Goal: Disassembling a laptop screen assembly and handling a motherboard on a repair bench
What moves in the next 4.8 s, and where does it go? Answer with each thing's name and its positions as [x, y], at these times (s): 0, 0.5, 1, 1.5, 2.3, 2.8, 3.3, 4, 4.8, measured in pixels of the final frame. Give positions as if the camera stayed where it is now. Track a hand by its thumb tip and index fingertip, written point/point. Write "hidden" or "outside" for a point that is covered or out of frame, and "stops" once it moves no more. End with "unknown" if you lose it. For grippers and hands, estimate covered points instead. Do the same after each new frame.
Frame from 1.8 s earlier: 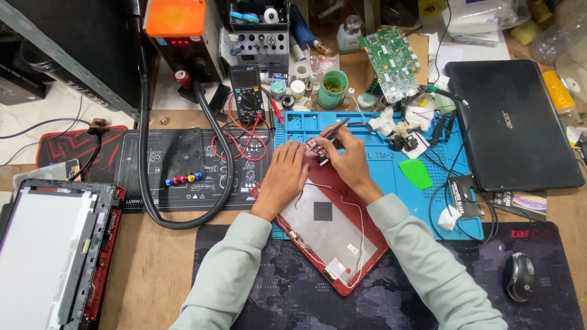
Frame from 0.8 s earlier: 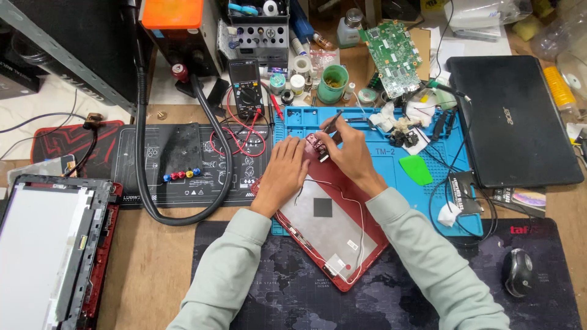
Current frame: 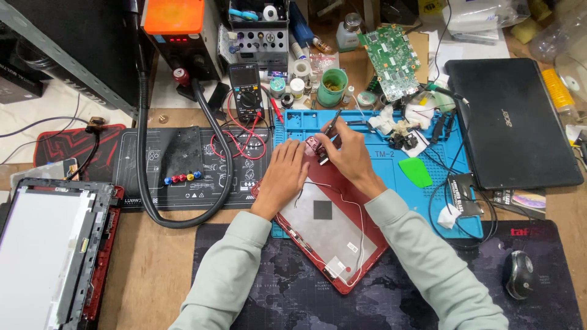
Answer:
red laptop screen back cover: [323, 214] [323, 213] [323, 213] [329, 214] [329, 216] [315, 231] stops
metal tweezers: [331, 126] [332, 128] [345, 124] [377, 158] [375, 165] [387, 168] [371, 146] [368, 148] [362, 149]
left hand: [309, 163]/[305, 144] [309, 164]/[305, 144] [310, 163]/[306, 144] [298, 168]/[292, 147] [291, 158]/[294, 150] [313, 158]/[322, 155] [312, 164]/[320, 163] [329, 159]/[320, 165] [323, 156]/[321, 164]
right hand: [316, 135]/[322, 132] [317, 133]/[321, 130] [335, 124]/[339, 119] [367, 157]/[369, 153] [364, 171]/[364, 165] [382, 168]/[380, 162] [367, 142]/[367, 141] [361, 145]/[362, 142] [352, 148]/[356, 145]

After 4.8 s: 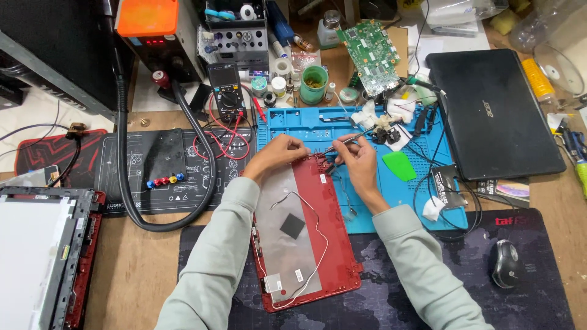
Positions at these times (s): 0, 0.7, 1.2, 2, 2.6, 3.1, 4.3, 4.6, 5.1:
metal tweezers: [344, 144] [346, 144] [342, 147] [344, 147] [344, 147] [352, 142] [362, 131] [332, 130] [320, 128]
left hand: [307, 152]/[305, 161] [308, 151]/[305, 162] [306, 148]/[305, 163] [306, 147]/[303, 163] [311, 145]/[308, 153] [296, 152]/[297, 154] [291, 168]/[295, 161] stops
right hand: [334, 143]/[339, 140] [333, 147]/[336, 145] [330, 151]/[332, 148] [332, 153]/[335, 150] [339, 145]/[341, 144] [347, 140]/[349, 138] [352, 132]/[354, 126] [321, 135]/[320, 121] [314, 134]/[312, 123]

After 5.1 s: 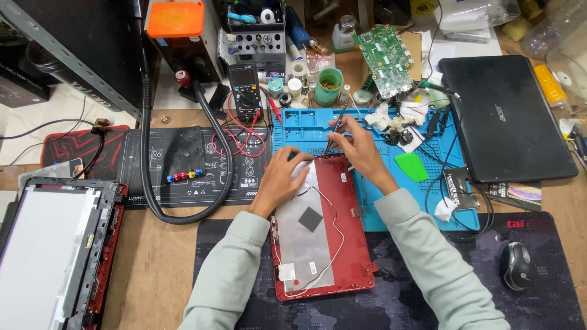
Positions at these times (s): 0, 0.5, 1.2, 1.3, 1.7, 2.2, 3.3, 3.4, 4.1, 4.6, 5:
right hand: [330, 134]/[328, 123] [327, 132]/[327, 122] [325, 136]/[324, 126] [324, 136]/[324, 127] [322, 137]/[322, 129] [323, 136]/[324, 128] [325, 129]/[326, 125] [324, 131]/[325, 126] [324, 127]/[325, 121] [322, 130]/[323, 123] [318, 134]/[319, 128]

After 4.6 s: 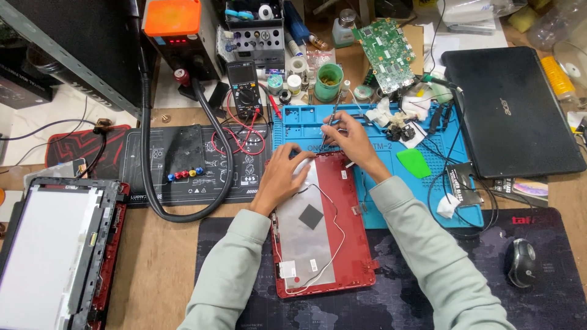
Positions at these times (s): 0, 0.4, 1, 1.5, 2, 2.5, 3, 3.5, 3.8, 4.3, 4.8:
metal tweezers: [329, 122] [326, 124] [327, 130] [327, 130] [328, 131] [328, 132] [333, 129] [323, 137] [330, 128] [314, 138] [303, 137]
left hand: [308, 167]/[313, 158] [308, 167]/[313, 157] [308, 166]/[311, 156] [308, 169]/[312, 156] [302, 171]/[309, 158] [302, 172]/[309, 158] [302, 172]/[306, 156] [302, 172]/[296, 152] [299, 169]/[286, 148] [286, 171]/[277, 157] [284, 171]/[274, 157]
right hand: [322, 127]/[324, 120] [318, 131]/[319, 125] [320, 133]/[321, 129] [320, 136]/[320, 131] [319, 137]/[321, 133] [321, 133]/[321, 129] [325, 129]/[327, 126] [318, 146]/[318, 144] [323, 135]/[322, 132] [300, 146]/[304, 140] [292, 146]/[294, 140]

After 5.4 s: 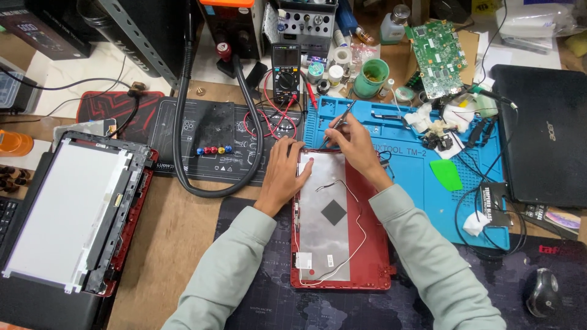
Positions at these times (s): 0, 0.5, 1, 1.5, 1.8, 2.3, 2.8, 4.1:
red laptop screen back cover: [340, 218] [340, 218] [340, 218] [340, 219] [339, 219] [340, 219] [341, 220] [317, 194]
metal tweezers: [338, 124] [332, 125] [332, 126] [346, 125] [349, 122] [352, 119] [387, 168] [387, 212]
left hand: [312, 162]/[305, 146] [312, 161]/[303, 147] [312, 162]/[301, 146] [312, 162]/[301, 147] [312, 162]/[301, 147] [311, 160]/[301, 147] [299, 169]/[289, 169] [327, 149]/[323, 134]
right hand: [326, 131]/[329, 126] [322, 131]/[325, 126] [320, 131]/[322, 128] [336, 125]/[337, 123] [341, 122]/[342, 121] [345, 116]/[347, 114] [387, 157]/[384, 173] [379, 213]/[374, 223]

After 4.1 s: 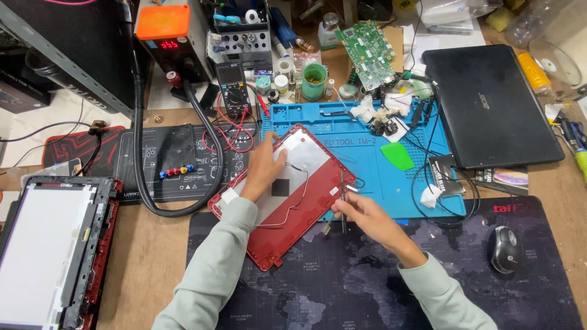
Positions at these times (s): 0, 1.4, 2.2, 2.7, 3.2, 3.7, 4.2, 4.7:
red laptop screen back cover: [283, 195] [299, 208] [299, 209] [297, 209] [295, 209] [297, 209] stops
metal tweezers: [343, 199] [350, 131] [345, 134] [340, 140] [337, 141] [339, 143] [336, 147] [337, 151]
left hand: [284, 152]/[278, 138] [312, 155]/[304, 161] [304, 155]/[304, 163] [301, 139]/[306, 164] [297, 133]/[307, 165] [298, 133]/[308, 163] [302, 157]/[306, 164] [301, 157]/[307, 161]
right hand: [336, 201]/[334, 212] [341, 133]/[345, 128] [339, 134]/[344, 130] [328, 145]/[331, 138] [327, 148]/[329, 140] [332, 152]/[332, 145] [327, 155]/[328, 149] [330, 161]/[329, 157]

